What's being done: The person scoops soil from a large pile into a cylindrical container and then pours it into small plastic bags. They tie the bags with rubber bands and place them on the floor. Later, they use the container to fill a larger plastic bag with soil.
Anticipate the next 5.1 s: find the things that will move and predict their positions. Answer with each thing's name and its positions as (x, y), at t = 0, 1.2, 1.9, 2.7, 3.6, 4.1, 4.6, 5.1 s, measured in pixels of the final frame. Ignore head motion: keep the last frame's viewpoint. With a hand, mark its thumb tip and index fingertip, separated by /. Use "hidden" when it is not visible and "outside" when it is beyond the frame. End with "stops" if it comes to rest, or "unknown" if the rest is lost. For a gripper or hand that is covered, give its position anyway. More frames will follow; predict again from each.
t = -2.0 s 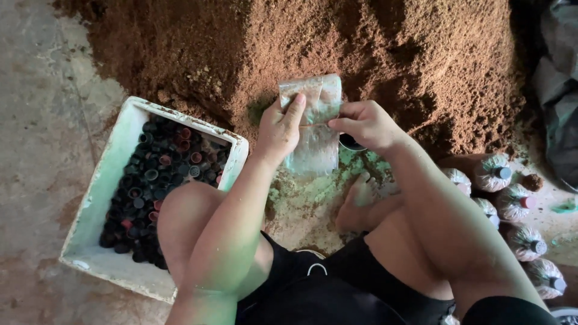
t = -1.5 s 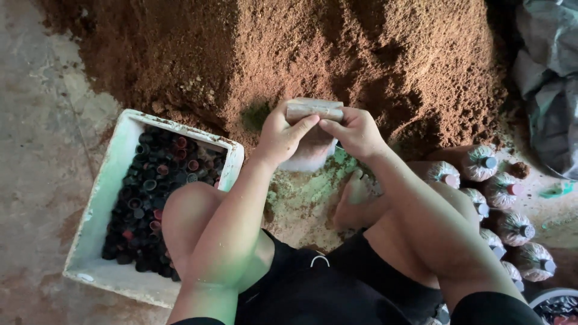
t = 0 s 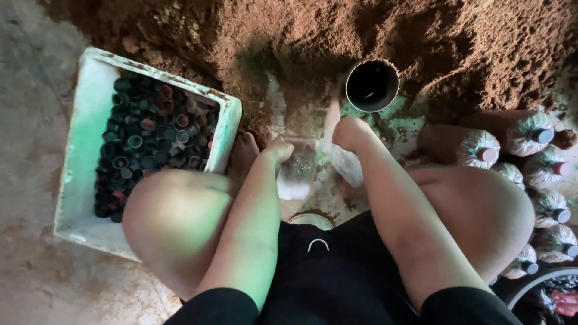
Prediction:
single clear plastic bag: (341, 152) (308, 139) (330, 166) (320, 115) (340, 116) (333, 126) (329, 114) (294, 92)
left hand: (295, 151)/(285, 135) (310, 111)/(305, 102) (336, 128)/(303, 100) (315, 104)/(313, 104) (344, 137)/(332, 116) (321, 96)/(291, 66) (330, 72)/(293, 65) (330, 106)/(292, 49)
right hand: (332, 137)/(340, 138) (317, 119)/(313, 112) (334, 118)/(330, 97) (329, 90)/(331, 88) (325, 102)/(330, 108) (346, 163)/(356, 79) (352, 107)/(339, 86) (336, 89)/(323, 70)

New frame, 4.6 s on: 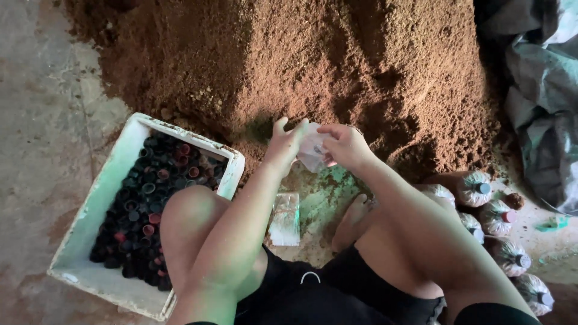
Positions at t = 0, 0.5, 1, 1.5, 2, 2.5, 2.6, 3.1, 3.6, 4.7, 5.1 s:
single clear plastic bag: (312, 149) (288, 133) (297, 134) (295, 134) (298, 125) (298, 133) (302, 133) (317, 102) (313, 108) (310, 121) (308, 115)
gray cylindrical pipe scoop: (346, 145) (346, 145) (346, 145) (346, 145) (346, 145) (346, 145) (346, 145) (346, 145) (346, 145) (328, 157) (320, 154)
left hand: (311, 119)/(288, 119) (312, 139)/(287, 107) (290, 124)/(282, 117) (282, 137)/(268, 119) (279, 134)/(280, 140) (287, 139)/(283, 148) (281, 137)/(282, 147) (284, 106)/(290, 107) (304, 115)/(304, 117) (304, 138)/(305, 142) (298, 126)/(297, 132)
right hand: (328, 143)/(318, 131) (316, 133)/(308, 122) (305, 125)/(297, 123) (317, 130)/(311, 119) (321, 117)/(328, 123) (315, 121)/(319, 125) (318, 117)/(322, 122) (349, 103)/(346, 100) (367, 107)/(379, 110) (336, 145)/(348, 152) (333, 146)/(336, 147)

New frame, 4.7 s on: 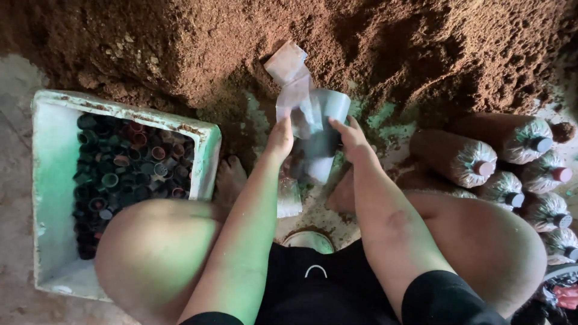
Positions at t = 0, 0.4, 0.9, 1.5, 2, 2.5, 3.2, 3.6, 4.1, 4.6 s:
single clear plastic bag: (293, 83) (287, 79) (284, 72) (285, 89) (260, 108) (263, 110) (247, 107) (272, 92) (276, 52) outside
gray cylindrical pipe scoop: (321, 134) (308, 140) (307, 146) (319, 171) (313, 182) (315, 185) (308, 186) (305, 205) (304, 219) (297, 208)
left hand: (287, 111)/(290, 111) (275, 100)/(276, 103) (282, 94)/(281, 95) (275, 108)/(280, 116) (276, 136)/(270, 134) (274, 149)/(268, 126) (329, 172)/(273, 116) (325, 181)/(274, 108) (319, 182)/(257, 82) (328, 157)/(219, 41)
right hand: (330, 114)/(347, 116) (325, 126)/(331, 117) (309, 153)/(322, 97) (296, 161)/(331, 107) (287, 166)/(326, 115) (286, 170)/(321, 122) (310, 160)/(331, 107) (309, 174)/(327, 103) (319, 159)/(351, 84) (319, 123)/(384, 34)

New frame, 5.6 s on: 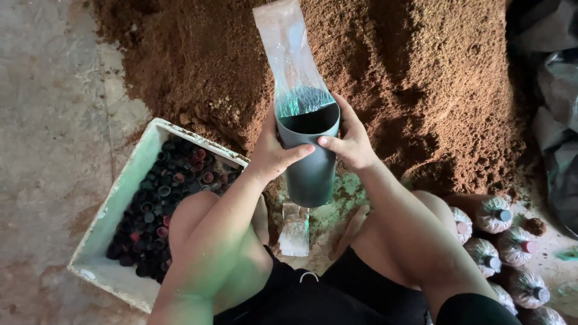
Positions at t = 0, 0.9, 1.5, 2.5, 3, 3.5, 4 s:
single clear plastic bag: (291, 59) (288, 57) (297, 57) (323, 55) (351, 52) (330, 49) (316, 51)
gray cylindrical pipe scoop: (309, 151) (309, 147) (309, 150) (316, 147) (331, 149) (322, 150) (322, 152)
left hand: (322, 149)/(291, 91) (321, 146)/(294, 93) (322, 142)/(299, 94) (327, 135)/(286, 87) (321, 114)/(311, 87) (316, 123)/(297, 97) (309, 123)/(293, 103)
right hand: (317, 146)/(333, 95) (318, 141)/(324, 103) (312, 136)/(338, 97) (321, 132)/(357, 100) (346, 127)/(373, 107) (335, 130)/(357, 112) (348, 117)/(349, 117)

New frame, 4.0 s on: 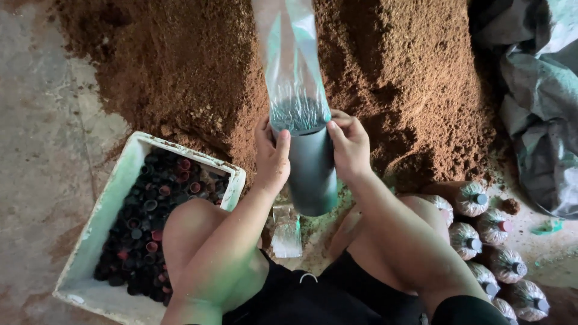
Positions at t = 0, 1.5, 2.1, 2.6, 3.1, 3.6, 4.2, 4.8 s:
single clear plastic bag: (292, 61) (300, 70) (312, 71) (323, 78) (330, 83) (325, 92) (314, 97) (328, 95)
gray cylindrical pipe scoop: (307, 161) (309, 169) (313, 174) (319, 181) (316, 190) (315, 197) (315, 198) (321, 198)
left hand: (290, 133)/(274, 113) (308, 137)/(279, 107) (306, 123)/(286, 103) (324, 132)/(297, 112) (325, 143)/(302, 119) (321, 146)/(295, 127) (320, 148)/(301, 137) (328, 146)/(307, 136)
right hand: (329, 124)/(330, 124) (330, 138)/(336, 103) (337, 126)/(343, 110) (345, 131)/(351, 124) (341, 140)/(357, 126) (339, 146)/(349, 130) (333, 139)/(346, 127) (336, 137)/(354, 124)

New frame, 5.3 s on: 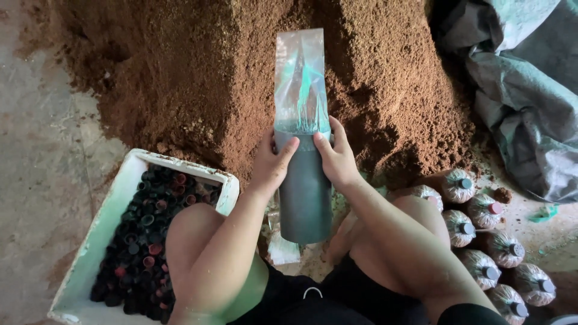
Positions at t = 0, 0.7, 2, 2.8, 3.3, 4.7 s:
single clear plastic bag: (301, 83) (325, 101) (303, 186) (290, 246) (291, 268) (283, 220)
gray cylindrical pipe scoop: (304, 184) (285, 158) (292, 95) (296, 178) (279, 209) (277, 154)
left hand: (306, 135)/(284, 123) (305, 172)/(277, 135) (317, 139)/(285, 117) (303, 203)/(287, 196) (282, 243)/(271, 246) (287, 180)/(278, 183)
right hand: (312, 133)/(327, 115) (305, 148)/(335, 109) (294, 139)/(310, 121) (288, 192)/(300, 195) (272, 227)/(290, 222) (274, 174)/(285, 167)

